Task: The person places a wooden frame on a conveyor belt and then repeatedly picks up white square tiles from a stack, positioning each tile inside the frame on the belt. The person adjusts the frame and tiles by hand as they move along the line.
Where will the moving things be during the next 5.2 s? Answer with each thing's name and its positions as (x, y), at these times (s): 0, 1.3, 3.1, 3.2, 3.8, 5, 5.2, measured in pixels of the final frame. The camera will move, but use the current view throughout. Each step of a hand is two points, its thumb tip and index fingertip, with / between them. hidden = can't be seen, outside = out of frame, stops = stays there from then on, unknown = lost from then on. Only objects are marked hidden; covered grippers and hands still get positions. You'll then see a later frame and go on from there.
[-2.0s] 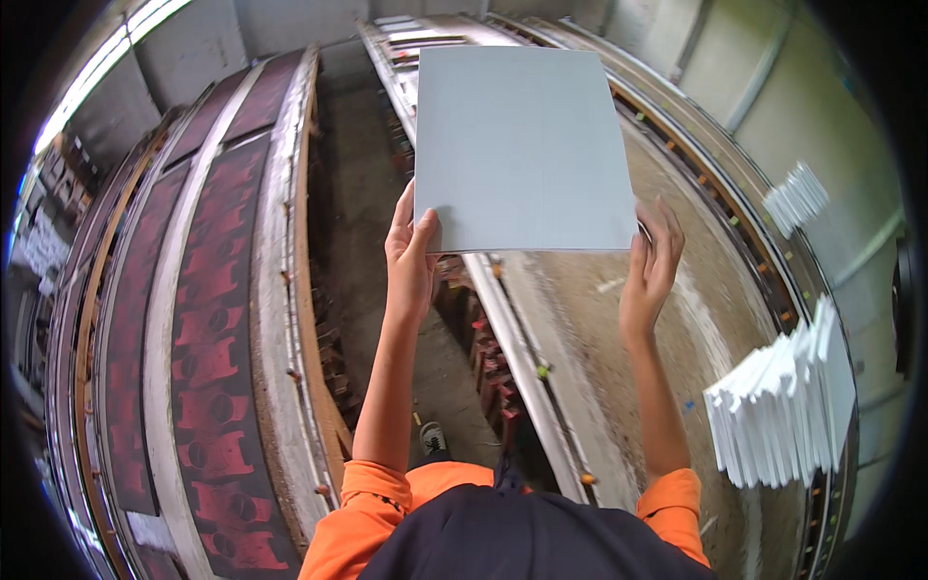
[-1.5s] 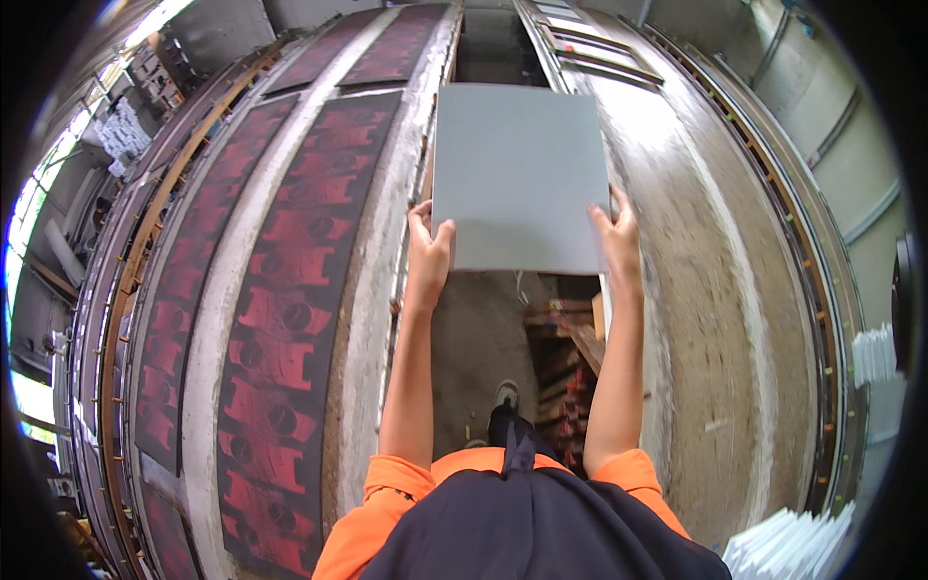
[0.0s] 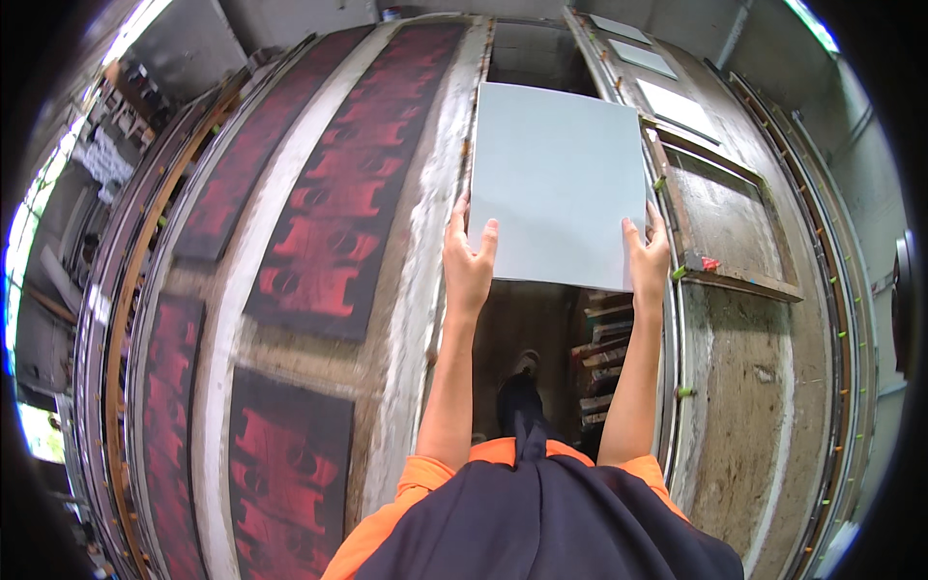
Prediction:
white square tile: (558, 186) (743, 214) (711, 231) stops
left hand: (494, 220)/(469, 192) (706, 167)/(720, 167) (690, 182)/(702, 178) (691, 181)/(702, 178) (687, 178)/(700, 176) (700, 216)/(719, 203) (723, 221)/(736, 203)
right hand: (631, 219)/(647, 204) (752, 253)/(762, 279) (720, 261)/(727, 287) (720, 262)/(727, 288) (716, 250)/(730, 275) (705, 233)/(730, 238) (717, 234)/(741, 242)

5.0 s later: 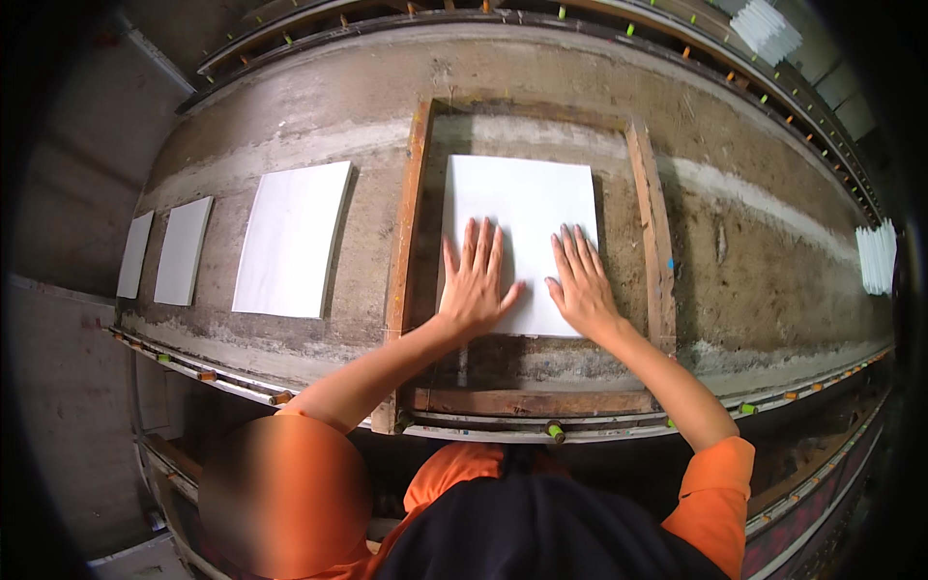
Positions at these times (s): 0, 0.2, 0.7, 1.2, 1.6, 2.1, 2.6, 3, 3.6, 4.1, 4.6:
wooden frame: (529, 258) (529, 258) (529, 258) (529, 258) (529, 258) (529, 258) (529, 258) (529, 258) (533, 247) (547, 241) (675, 206)
left hand: (520, 283)/(492, 228) (517, 227)/(478, 180) (517, 179)/(479, 140) (509, 198)/(476, 161) (507, 183)/(453, 156) (507, 250)/(457, 206) (511, 278)/(458, 227) (503, 206)/(451, 167) (449, 219)/(402, 181) (422, 239)/(399, 215) (576, 205)/(543, 163)
right hand: (547, 280)/(559, 235) (546, 254)/(561, 210) (544, 188)/(558, 154) (519, 195)/(525, 165) (557, 171)/(582, 154) (551, 230)/(586, 204) (544, 271)/(576, 235) (548, 208)/(578, 175) (645, 230)/(659, 213) (652, 270)/(681, 240) (748, 247)/(770, 229)

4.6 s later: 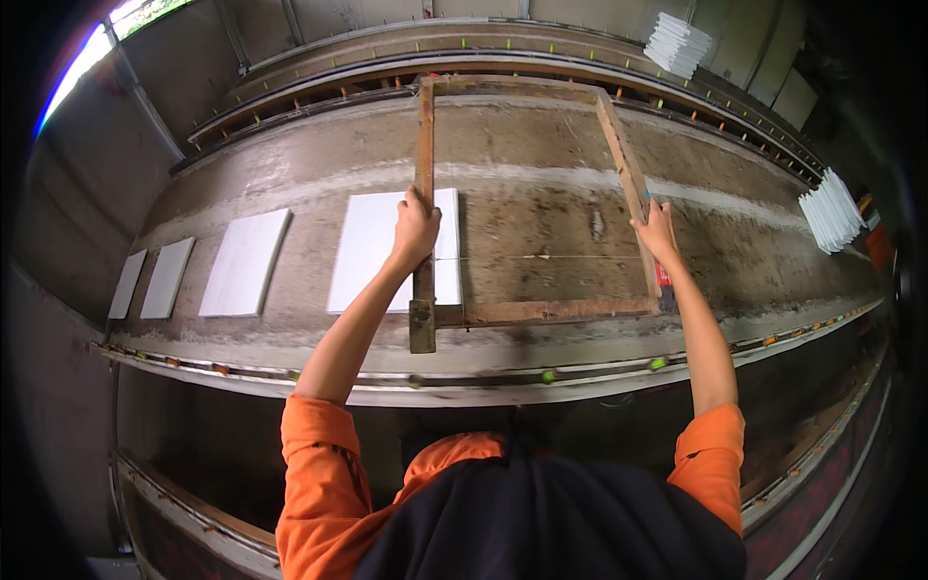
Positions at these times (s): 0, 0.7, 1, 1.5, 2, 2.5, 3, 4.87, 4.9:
wooden frame: (534, 200) (581, 248) (584, 251) (592, 253) (598, 254) (622, 241) stops
left hand: (435, 213)/(410, 188) (488, 259)/(467, 233) (488, 264)/(468, 237) (504, 270)/(483, 242) (513, 274)/(491, 241) (798, 276)/(803, 259) (809, 376)/(817, 371) (847, 264)/(849, 247) (849, 262)/(852, 244)
right hand: (631, 223)/(652, 200) (654, 262)/(669, 242) (657, 268)/(671, 247) (669, 275)/(682, 253) (668, 278)/(682, 252) (800, 325)/(803, 321) (812, 394)/(815, 391) (865, 250)/(865, 244) (865, 245)/(863, 238)

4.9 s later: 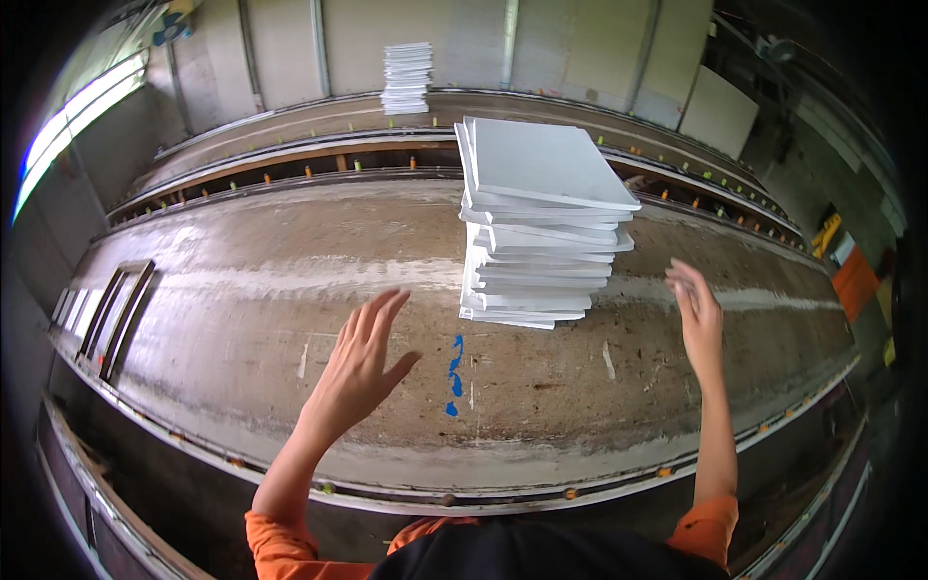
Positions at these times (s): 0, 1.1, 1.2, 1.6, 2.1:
white square tile: (550, 162) (482, 174) (413, 228) (244, 481) (173, 542)
left hand: (415, 362)/(407, 303) (411, 274)/(392, 237) (345, 338)/(329, 303) (218, 549)/(213, 531) (177, 579)/outside
right hand: (676, 287)/(674, 266) (597, 237)/(602, 179) (555, 275)/(549, 207) (288, 451)/(277, 413) (169, 501)/(169, 480)

